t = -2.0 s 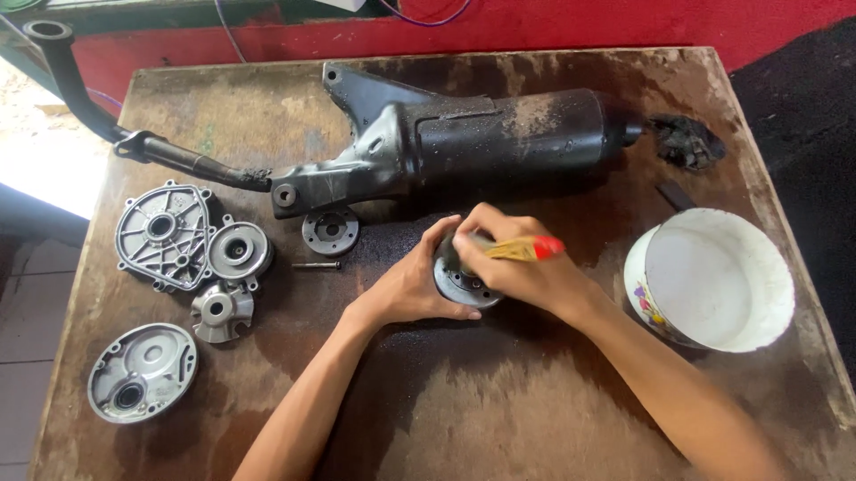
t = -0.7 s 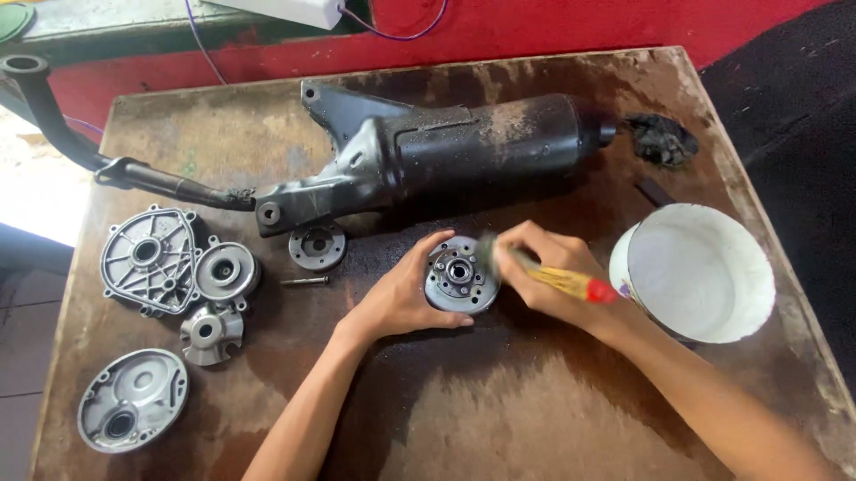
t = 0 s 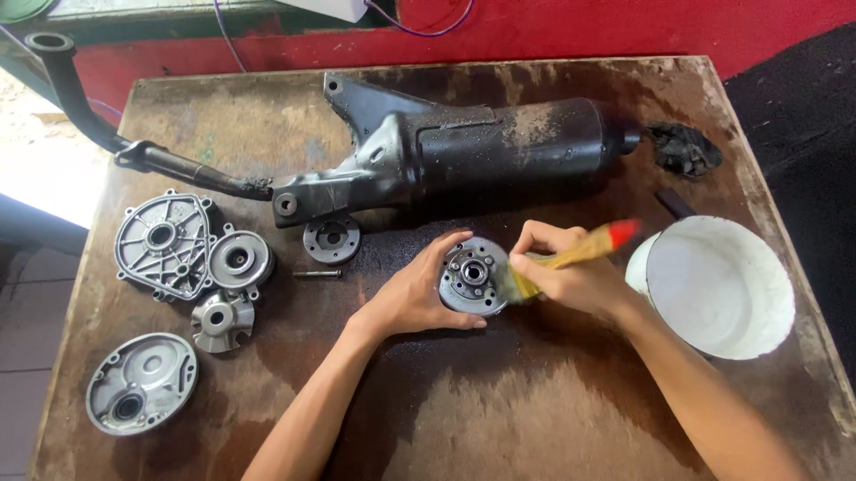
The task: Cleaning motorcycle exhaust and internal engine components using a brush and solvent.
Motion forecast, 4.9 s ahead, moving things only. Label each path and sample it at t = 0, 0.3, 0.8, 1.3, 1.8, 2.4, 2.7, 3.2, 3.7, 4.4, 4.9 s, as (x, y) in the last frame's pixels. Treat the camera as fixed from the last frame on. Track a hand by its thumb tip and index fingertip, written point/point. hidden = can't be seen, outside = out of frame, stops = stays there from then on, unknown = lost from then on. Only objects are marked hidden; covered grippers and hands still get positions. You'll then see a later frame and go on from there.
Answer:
wooden paintbrush with red tip: (564, 259) (561, 252) (556, 265) (540, 255) (493, 256) (495, 258) (502, 267) (526, 292) (568, 287) (564, 266) (559, 259)
left hand: (479, 329)/(465, 229) (477, 331)/(465, 229) (477, 330)/(464, 228) (477, 329)/(462, 227) (468, 333)/(449, 221) (470, 334)/(446, 217) (470, 332)/(447, 219) (471, 329)/(454, 214) (473, 328)/(457, 219) stops
right hand: (513, 261)/(521, 265) (510, 252)/(518, 260) (504, 265)/(509, 264) (491, 249)/(493, 247) (447, 268)/(448, 267) (451, 249)/(454, 246) (461, 250)/(461, 245) (476, 272)/(476, 267) (517, 261)/(519, 256) (515, 248)/(518, 252) (504, 259)/(506, 263)

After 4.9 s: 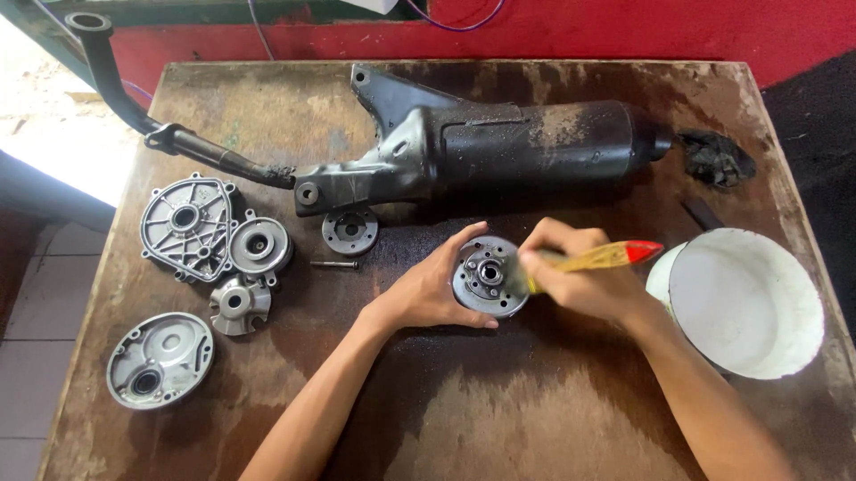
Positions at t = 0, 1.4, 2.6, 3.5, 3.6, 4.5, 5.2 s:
wooden paintbrush with red tip: (583, 262) (511, 267) (545, 264) (565, 268) (566, 272) (569, 260) (576, 251)
right hand: (527, 258)/(528, 262) (468, 268)/(467, 256) (497, 249)/(499, 237) (522, 253)/(524, 252) (522, 267)/(521, 260) (526, 245)/(528, 244) (530, 245)/(531, 247)

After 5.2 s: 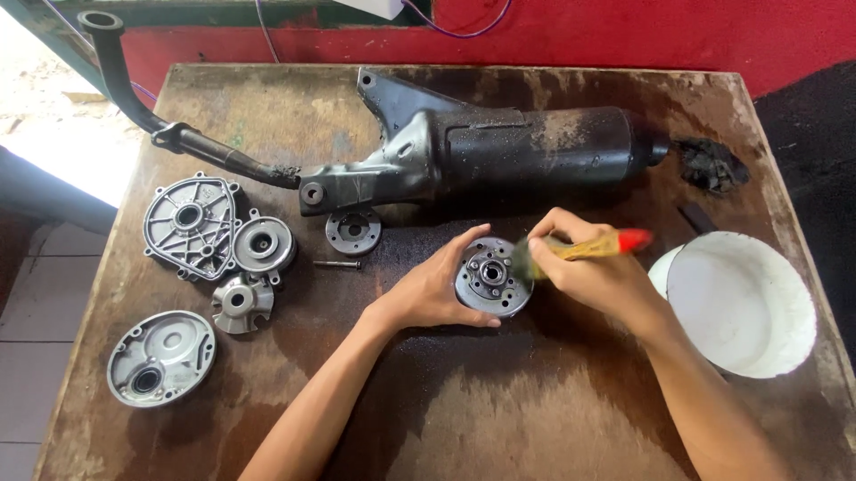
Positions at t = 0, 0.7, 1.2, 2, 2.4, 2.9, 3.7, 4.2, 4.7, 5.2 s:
wooden paintbrush with red tip: (580, 250) (573, 261) (573, 259) (551, 252) (584, 251) (576, 265) (576, 270) (573, 262) (570, 266) (582, 256)
left hand: (493, 328)/(485, 222) (494, 328)/(485, 222) (495, 329)/(485, 220) (493, 326)/(481, 215) (496, 331)/(485, 224) (494, 331)/(483, 223) (493, 331)/(484, 224) (493, 331)/(485, 223) (493, 330)/(484, 223) (509, 330)/(510, 246)
right hand: (534, 243)/(535, 246) (524, 262)/(526, 261) (522, 254)/(523, 248) (500, 244)/(497, 233) (533, 247)/(534, 245) (530, 263)/(529, 258) (523, 267)/(529, 271) (528, 258)/(529, 261) (526, 242)/(530, 236) (536, 246)/(539, 249)

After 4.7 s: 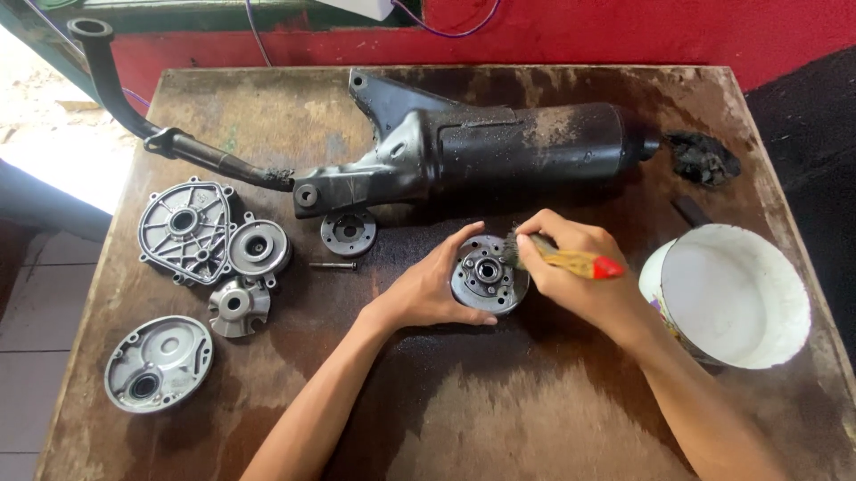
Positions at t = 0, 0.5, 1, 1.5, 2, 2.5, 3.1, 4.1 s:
wooden paintbrush with red tip: (564, 261) (576, 251) (498, 278) (330, 309) (197, 187) (197, 170) (481, 216) (602, 273)
round metal flywheel rotor: (488, 274) (496, 275) (420, 297) (272, 346) (256, 350) stops
ribbed aluminium gearbox cover: (186, 230) (186, 230) (186, 230) (186, 230) (178, 218) (150, 214) (359, 201) (496, 228)
left hand: (489, 326)/(479, 220) (506, 326)/(505, 242) (430, 348)/(418, 265) (289, 394)/(258, 317) (155, 226)/(91, 223) (136, 222)/(144, 217) (334, 220)/(379, 202) (433, 207)/(508, 207)
right hand: (520, 238)/(524, 232) (530, 242)/(534, 245) (446, 279)/(448, 272) (277, 330)/(282, 319) (154, 186)/(167, 178) (153, 175)/(160, 175) (394, 208)/(387, 201) (548, 241)/(547, 232)

